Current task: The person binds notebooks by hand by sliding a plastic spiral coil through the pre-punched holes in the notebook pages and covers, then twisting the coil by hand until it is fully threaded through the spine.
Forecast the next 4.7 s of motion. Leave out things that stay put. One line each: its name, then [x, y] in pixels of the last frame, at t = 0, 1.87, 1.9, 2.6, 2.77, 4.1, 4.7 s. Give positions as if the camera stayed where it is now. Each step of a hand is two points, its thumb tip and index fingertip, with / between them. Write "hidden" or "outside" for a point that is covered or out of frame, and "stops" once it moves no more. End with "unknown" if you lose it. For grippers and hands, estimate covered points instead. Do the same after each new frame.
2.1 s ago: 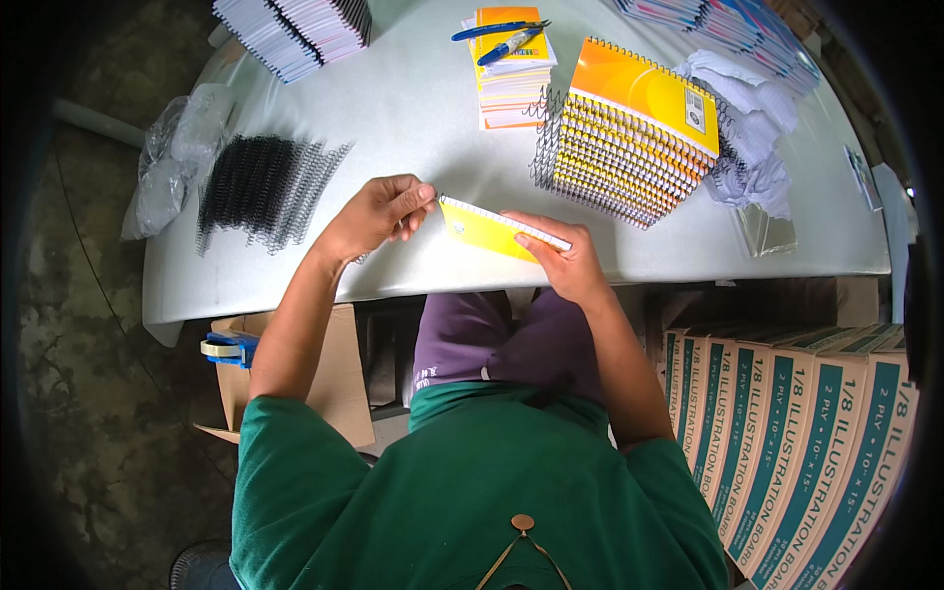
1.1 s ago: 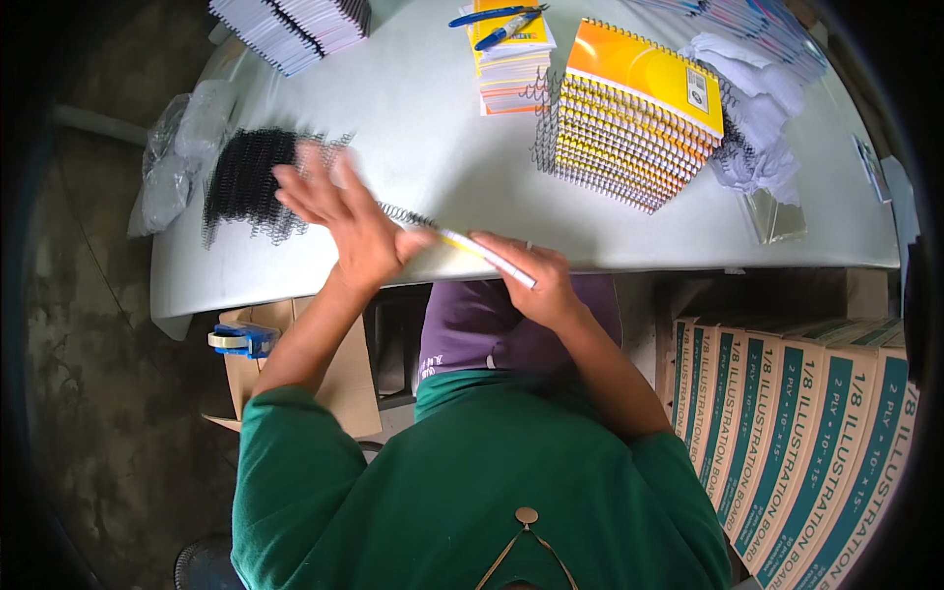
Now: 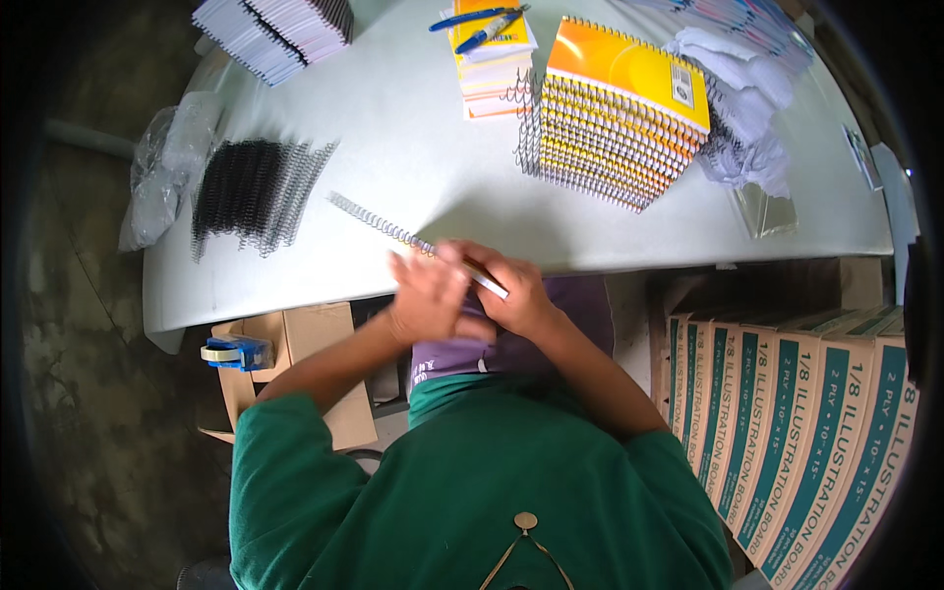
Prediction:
yellow notebook: [469, 276] [524, 228] [550, 210] [624, 65] stops
black spiral coil: [395, 232] [527, 211] [550, 182] [616, 93] stops
yellow notebook: [490, 27] [490, 27] [490, 27] [490, 27] [490, 27] [457, 57] [425, 64]
stack of unbound yellow notebooks: [494, 69] [494, 69] [494, 69] [494, 69] [494, 69] [461, 101] [443, 112]
left hand: [488, 336]/[437, 254] [506, 218]/[510, 182] [503, 195]/[507, 154] [507, 27]/[511, 35] [436, 24]/[421, 22] [428, 62]/[456, 76] [418, 98]/[416, 80]
right hand: [467, 271]/[458, 240] [538, 230]/[564, 164] [564, 223]/[593, 161] [687, 128]/[713, 97] [654, 200]/[697, 157] [466, 151]/[501, 99] [460, 158]/[480, 112]

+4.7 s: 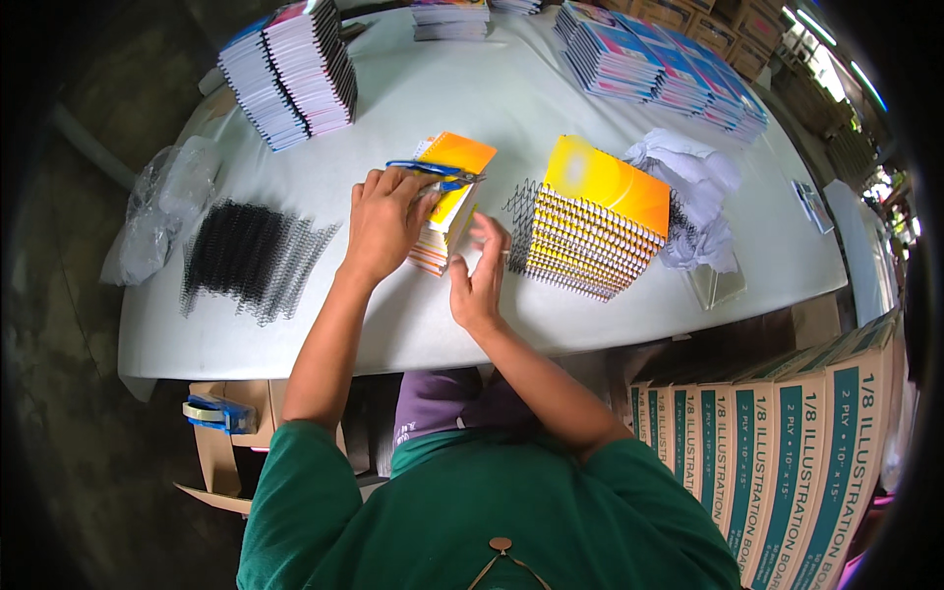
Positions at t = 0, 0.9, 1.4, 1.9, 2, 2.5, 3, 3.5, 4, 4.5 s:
yellow notebook: [447, 174] [445, 335] [458, 307] [476, 304] [479, 305] [479, 303] [476, 307] [483, 316] [488, 316] [477, 327]
black spiral coil: hidden hidden hidden hidden [297, 250] [403, 307] [388, 283] [404, 298] [404, 299] [412, 295]
left hand: [427, 197]/[426, 179] [410, 345]/[404, 337] [433, 315]/[424, 289] [310, 261]/[296, 257] [304, 252]/[292, 252] [419, 308]/[414, 288] [414, 289]/[407, 284] [430, 302]/[437, 289] [440, 305]/[446, 277] [448, 308]/[434, 241]
right hand: [457, 255]/[478, 214] [443, 399]/[436, 387] [478, 319]/[485, 302] [487, 315]/[481, 290] [492, 317]/[483, 296] [495, 311]/[482, 287] [492, 316]/[479, 295] [500, 326]/[485, 305] [500, 325]/[488, 305] [493, 333]/[478, 310]

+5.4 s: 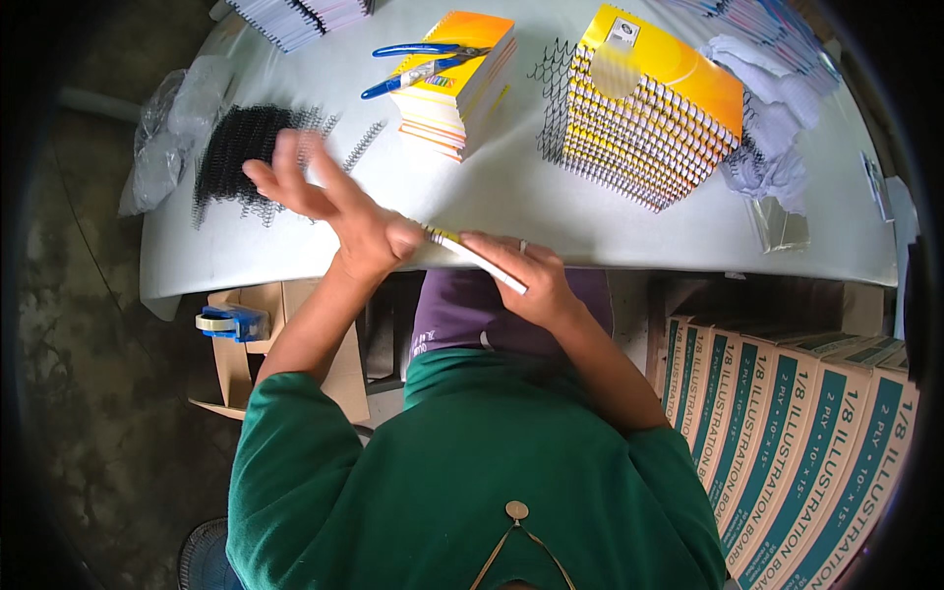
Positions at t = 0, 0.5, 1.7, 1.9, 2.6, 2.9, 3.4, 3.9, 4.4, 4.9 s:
yellow notebook: [475, 257] [483, 253] [462, 211] [470, 212] [510, 228] [681, 13] [658, 60] stops
black spiral coil: [410, 223] [408, 210] [460, 196] [466, 203] [519, 210] [789, 48] [676, 33] stops
yellow notebook: [454, 55] [454, 55] [454, 55] [454, 55] [454, 55] [454, 55] [454, 55] [447, 57] [448, 36] [493, 212]
left hand: [435, 247]/[338, 159] [496, 312]/[445, 232] [532, 287]/[529, 210] [512, 242]/[522, 218] [527, 249]/[549, 191] [676, 101]/[658, 25] [575, 15]/[565, 34] [439, 121]/[449, 93] [362, 35]/[349, 9] [421, 227]/[411, 158]
right hand: [493, 261]/[469, 236] [489, 258]/[475, 230] [482, 241]/[509, 167] [480, 228]/[516, 160] [511, 231]/[545, 161] [781, 139]/[801, 107] [724, 118]/[726, 93] [726, 234]/[759, 199] [542, 216]/[521, 182] [524, 219]/[522, 159]

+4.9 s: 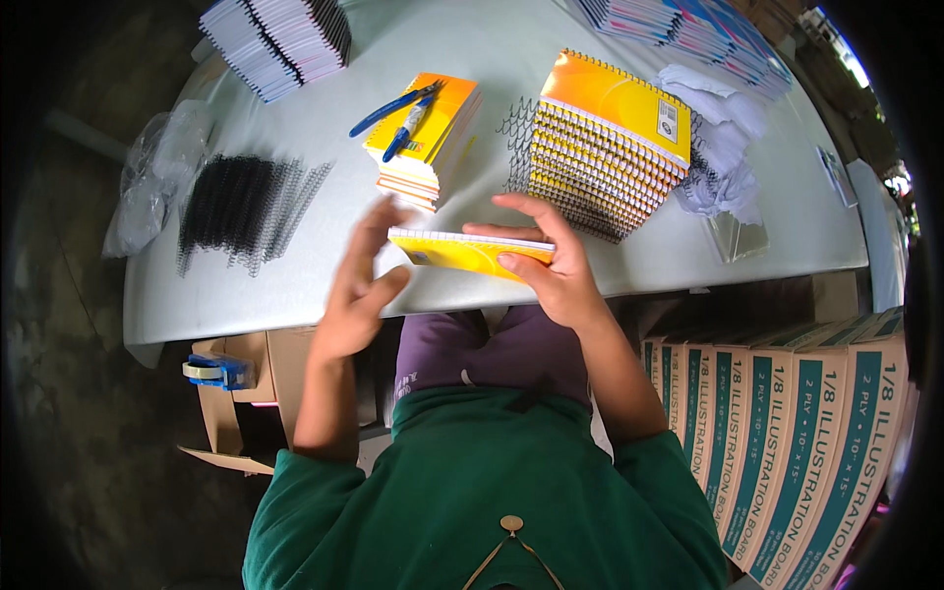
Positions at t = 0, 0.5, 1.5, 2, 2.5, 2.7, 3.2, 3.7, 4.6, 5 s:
yellow notebook: [470, 254] [476, 247] [478, 245] [466, 263] [454, 296] [464, 297] [462, 287] [455, 288] [453, 262] [449, 269]
black spiral coil: [302, 208] [301, 208] [381, 223] [363, 229] [369, 262] [382, 260] [387, 235] [422, 262] [435, 248] [435, 259]
left hand: [405, 270]/[394, 205] [323, 195]/[312, 194] [415, 226]/[417, 202] [457, 322]/[419, 238] [410, 300]/[340, 220] [455, 348]/[400, 265] [466, 321]/[408, 231] [468, 281]/[394, 192] [490, 297]/[501, 245] [483, 290]/[499, 262]
right hand: [499, 258]/[495, 203] [493, 254]/[478, 229] [494, 251]/[484, 230] [478, 273]/[469, 247] [466, 302]/[444, 281] [469, 293]/[451, 268] [460, 293]/[450, 266] [461, 293]/[446, 264] [469, 289]/[460, 265] [460, 280]/[459, 264]

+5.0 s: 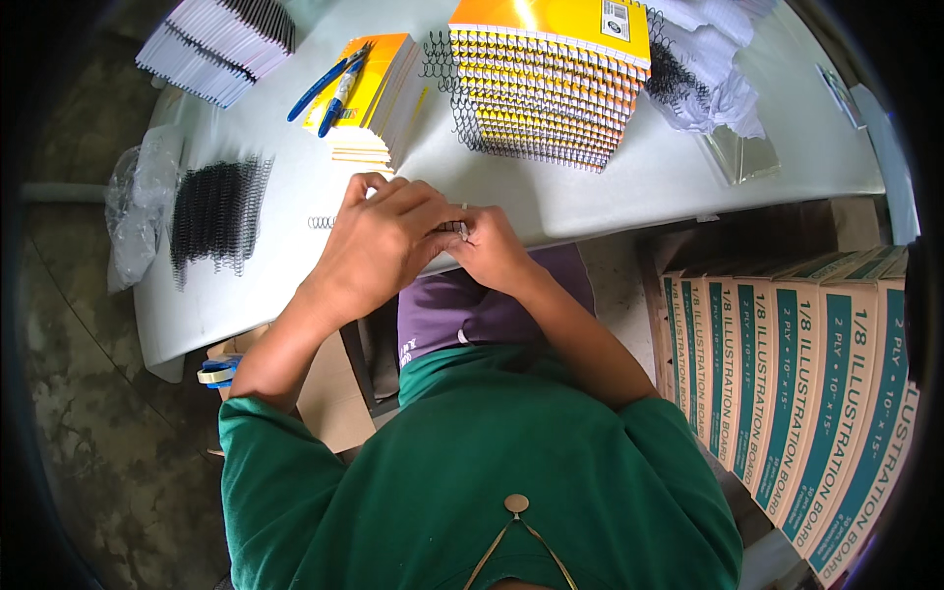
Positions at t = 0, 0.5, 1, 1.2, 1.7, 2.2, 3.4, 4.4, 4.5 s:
yellow notebook: [406, 233] [412, 237] outside [571, 2] [488, 218] outside [558, 15] stops
black spiral coil: [391, 226] [397, 234] outside outside outside [537, 12] [548, 41] stops
blue-handled pliers: [333, 87] [333, 87] [333, 87] [333, 87] [333, 87] hidden [315, 88] [304, 136] [304, 136]
left hand: [447, 249]/[457, 216] [449, 241]/[442, 222] outside outside [476, 219]/[463, 182] [470, 10]/outside [295, 114]/[289, 109] [372, 78]/[390, 84] [369, 84]/[386, 86]
right hand: [430, 241]/[427, 224] [433, 240]/[427, 228] [692, 51]/[669, 15] unknown

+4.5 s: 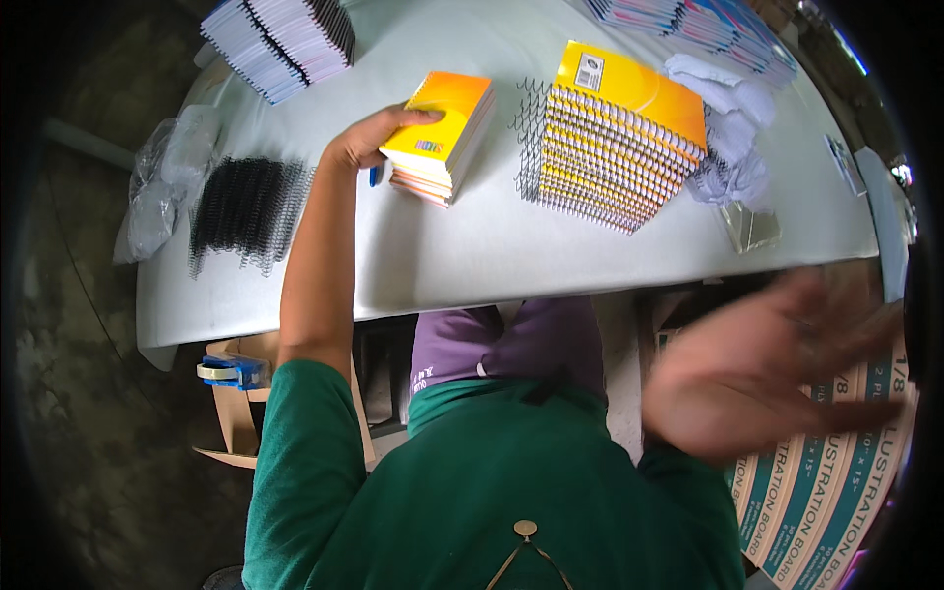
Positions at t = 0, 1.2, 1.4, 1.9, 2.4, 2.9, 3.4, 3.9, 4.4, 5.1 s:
yellow notebook: [438, 117] [503, 255] [498, 245] [497, 248] [491, 260] [468, 277] [463, 299] [475, 293] [449, 253] [460, 277]
black spiral coil: hidden [297, 203] [323, 197] [406, 238] [388, 234] [370, 242] [408, 271] [406, 259] [446, 247] [446, 268]
stack of unbound yellow notebooks: [435, 146] [472, 161] stops
left hand: [440, 116]/[448, 120] [302, 197]/[292, 202] [325, 211]/[330, 182] [422, 219]/[419, 258] [434, 264]/[434, 205] [465, 338]/[426, 265] [456, 276]/[366, 211] [492, 328]/[462, 272] [504, 364]/[492, 283] [489, 289]/[498, 246]
right hand: [826, 380]/[893, 315] [519, 260]/[507, 233] [514, 256]/[500, 230] [514, 259]/[498, 234] [505, 272]/[489, 246] [478, 291]/[459, 265] [476, 297]/[450, 277] [478, 300]/[459, 272] [472, 276]/[483, 212] [476, 277]/[493, 216]

